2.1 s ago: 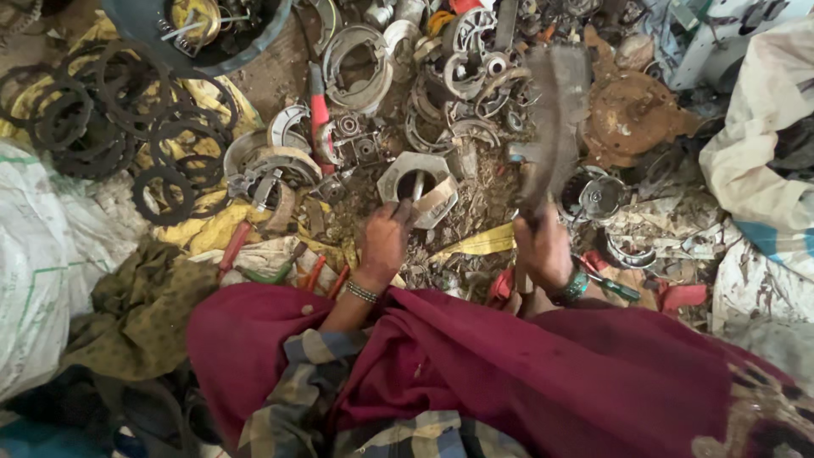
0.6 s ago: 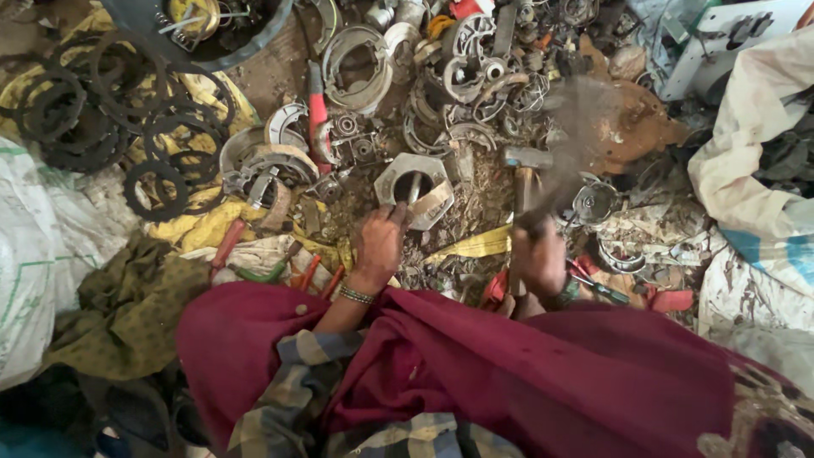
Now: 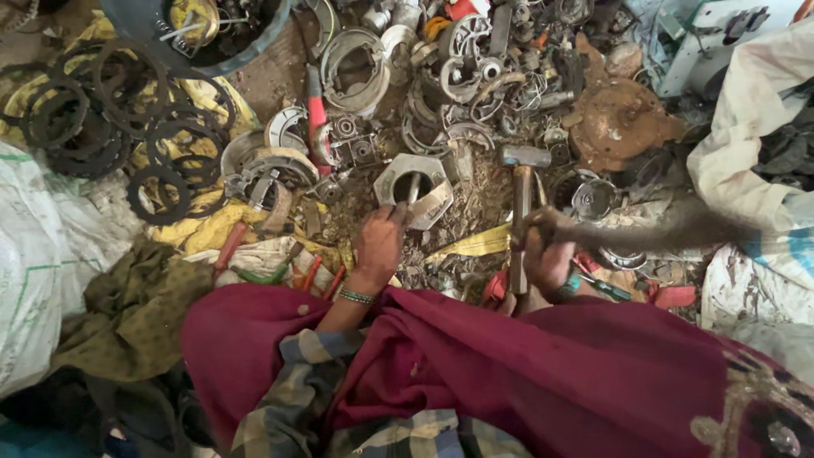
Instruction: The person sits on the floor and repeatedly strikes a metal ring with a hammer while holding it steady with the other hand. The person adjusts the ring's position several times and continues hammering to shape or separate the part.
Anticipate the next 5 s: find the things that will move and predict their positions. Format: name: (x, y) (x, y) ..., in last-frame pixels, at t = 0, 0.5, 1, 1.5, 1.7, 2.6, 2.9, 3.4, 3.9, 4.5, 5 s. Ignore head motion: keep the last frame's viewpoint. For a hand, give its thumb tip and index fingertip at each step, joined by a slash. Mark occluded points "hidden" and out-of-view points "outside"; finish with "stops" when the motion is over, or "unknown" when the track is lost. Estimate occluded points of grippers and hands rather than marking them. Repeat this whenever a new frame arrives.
curved metal billhook blade: (636, 237) (601, 186) (524, 175) (561, 144) (490, 187) (546, 174) (463, 164) (466, 163) (500, 152) (540, 166) (555, 157)
right hand: (534, 231)/(527, 230) (526, 230)/(531, 222) (504, 231)/(516, 223) (517, 234)/(526, 225) (498, 244)/(503, 234) (512, 240)/(518, 230) (490, 245)/(497, 244) (488, 237)/(497, 237) (502, 234)/(510, 228) (514, 234)/(521, 227) (519, 231)/(524, 224)

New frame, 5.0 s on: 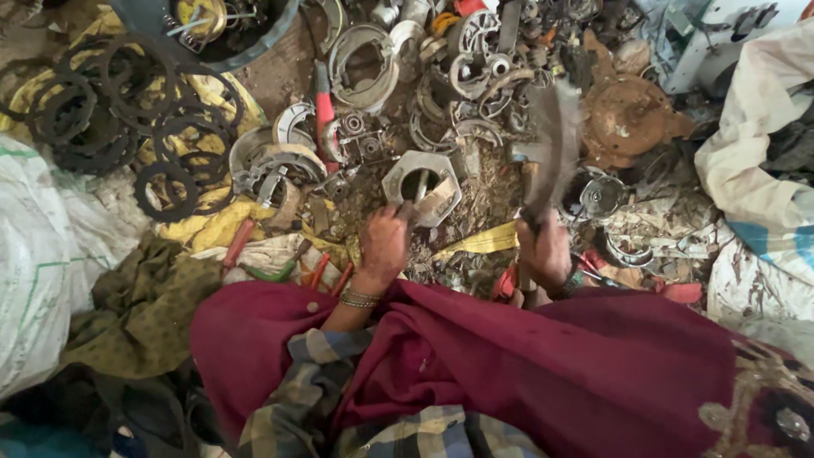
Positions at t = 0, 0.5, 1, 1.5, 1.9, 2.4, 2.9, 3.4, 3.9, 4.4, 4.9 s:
curved metal billhook blade: (556, 155) (474, 174) (465, 197) (465, 200) (592, 221) (575, 150) (573, 158) (543, 171) (540, 168) (539, 168) (547, 172)
left hand: (403, 223)/(407, 203) (409, 222)/(406, 201) (420, 221)/(405, 193) (418, 219)/(410, 196) (422, 219)/(414, 200) (413, 223)/(417, 201) (410, 222)/(413, 203) (407, 221)/(414, 200) (414, 222)/(414, 198) (418, 219)/(416, 199) (424, 218)/(418, 200)
right hand: (521, 229)/(526, 222) (495, 243)/(502, 238) (491, 262)/(493, 242) (486, 259)/(498, 241) (522, 232)/(527, 229) (527, 225)/(537, 214) (524, 230)/(532, 220) (514, 236)/(521, 228) stops

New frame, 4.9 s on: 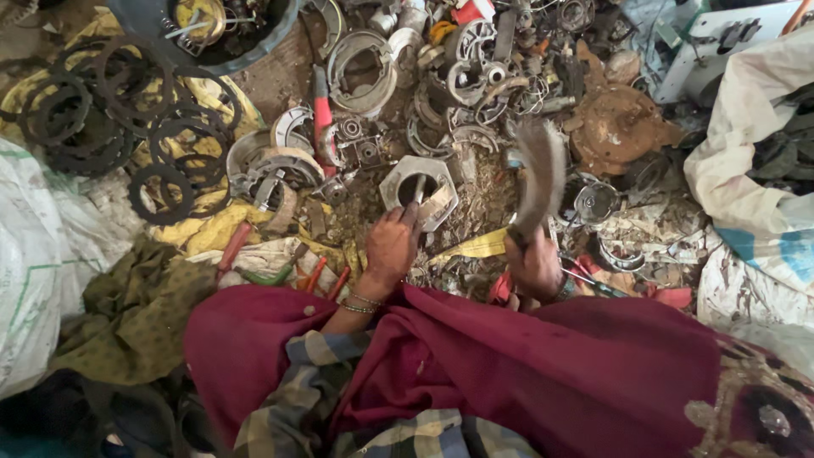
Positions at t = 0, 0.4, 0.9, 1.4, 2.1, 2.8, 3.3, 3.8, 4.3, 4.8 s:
curved metal billhook blade: (542, 178) (507, 161) (491, 160) (484, 173) (466, 202) (480, 185) (484, 163) (481, 172) (497, 180) (476, 203)
left hand: (421, 223)/(415, 205) (413, 228)/(412, 205) (420, 224)/(416, 205) (418, 228)/(411, 203) (420, 226)/(414, 198) (421, 224)/(416, 198) (415, 225)/(419, 198) (416, 225)/(418, 198) (414, 221)/(412, 196) (431, 219)/(420, 189)
right hand: (511, 241)/(519, 231) (503, 243)/(513, 227) (495, 241)/(504, 234) (495, 243)/(507, 234) (489, 262)/(496, 251) (491, 256)/(497, 248) (500, 244)/(509, 236) (494, 245)/(505, 232) (507, 254)/(507, 239) (490, 262)/(498, 254)

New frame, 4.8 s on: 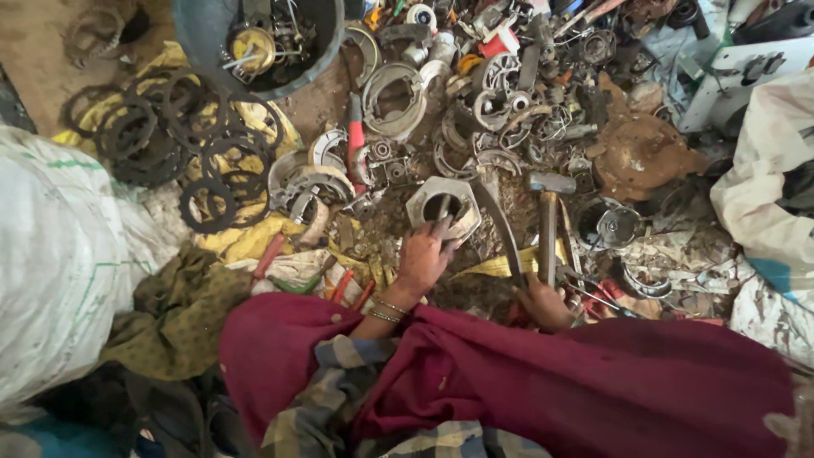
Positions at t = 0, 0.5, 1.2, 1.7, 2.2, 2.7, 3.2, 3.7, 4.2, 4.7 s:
curved metal billhook blade: (501, 229) (493, 233) (481, 231) (492, 234) (498, 235) (501, 236) (499, 231) (500, 232) (506, 220) (538, 226)
curved brake shoe with tan lining: (459, 225) (449, 228) (438, 216) (454, 203) (452, 201) (460, 191) (456, 189) (465, 189) stops
left hand: (458, 243)/(448, 213) (458, 240)/(450, 211) (447, 239)/(431, 206) (441, 192)/(429, 171) (441, 189)/(430, 174) (450, 190)/(438, 188) (435, 186)/(436, 184) (448, 196)/(453, 187) (446, 196)/(452, 189) (451, 201)/(454, 190)
right hand: (514, 289)/(523, 281) (511, 293)/(517, 281) (497, 287)/(505, 274) (504, 292)/(514, 281) (509, 294)/(518, 283) (510, 292)/(518, 280) (509, 291)/(518, 282) (509, 288)/(517, 278) (515, 283)/(518, 278) (528, 283)/(543, 268)

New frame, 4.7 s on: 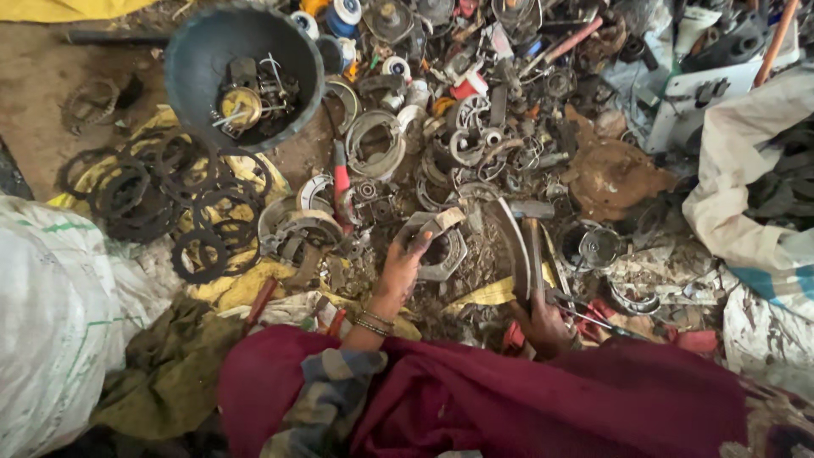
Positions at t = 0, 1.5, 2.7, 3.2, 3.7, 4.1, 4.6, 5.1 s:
curved metal billhook blade: (519, 251) (511, 219) (627, 245) (646, 258) (613, 228) (535, 200) (514, 215) (516, 222)
curved brake shoe with tan lining: (441, 223) (456, 237) stops
left hand: (428, 236)/(431, 224) (442, 249)/(441, 245) (444, 250)/(440, 248) (442, 249)/(440, 248) (441, 248)/(438, 246) (442, 249)/(438, 245) (442, 249)/(440, 248) (440, 243)/(443, 242)
right hand: (515, 308)/(528, 292) (526, 280)/(530, 267) (544, 279)/(553, 271) (559, 275)/(566, 266) (547, 277)/(562, 268) (532, 280)/(547, 272) (527, 286)/(535, 277) (526, 287)/(538, 271)

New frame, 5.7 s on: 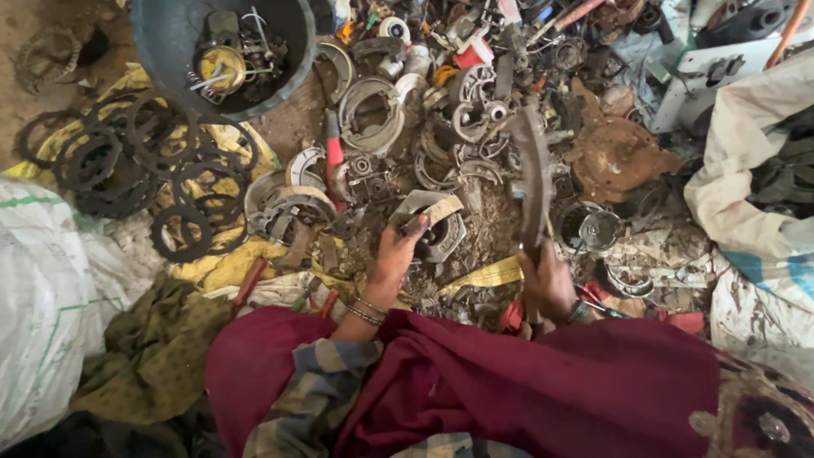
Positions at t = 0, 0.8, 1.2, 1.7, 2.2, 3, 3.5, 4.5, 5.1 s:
curved metal billhook blade: (535, 178) (462, 203) (514, 201) (483, 202) (464, 199) (551, 219) (567, 238) (538, 211) (467, 215)
curved brake shoe with tan lining: (438, 211) (440, 215) (451, 210) (451, 214) (447, 214) (452, 212) (452, 211) (430, 207) (414, 199)
left hand: (421, 219)/(423, 211) (437, 222)/(436, 215) (442, 224)/(438, 215) (450, 226)/(446, 217) (454, 226)/(449, 220) (445, 224)/(442, 217) (443, 223)/(441, 218) (412, 215)/(413, 212) (403, 216)/(393, 217)
right hand: (522, 259)/(536, 251) (507, 261)/(516, 257) (515, 260)/(518, 256) (505, 256)/(514, 248) (513, 257)/(519, 250) (520, 252)/(533, 247) (519, 254)/(532, 243) (516, 254)/(532, 246) (492, 276)/(503, 261)

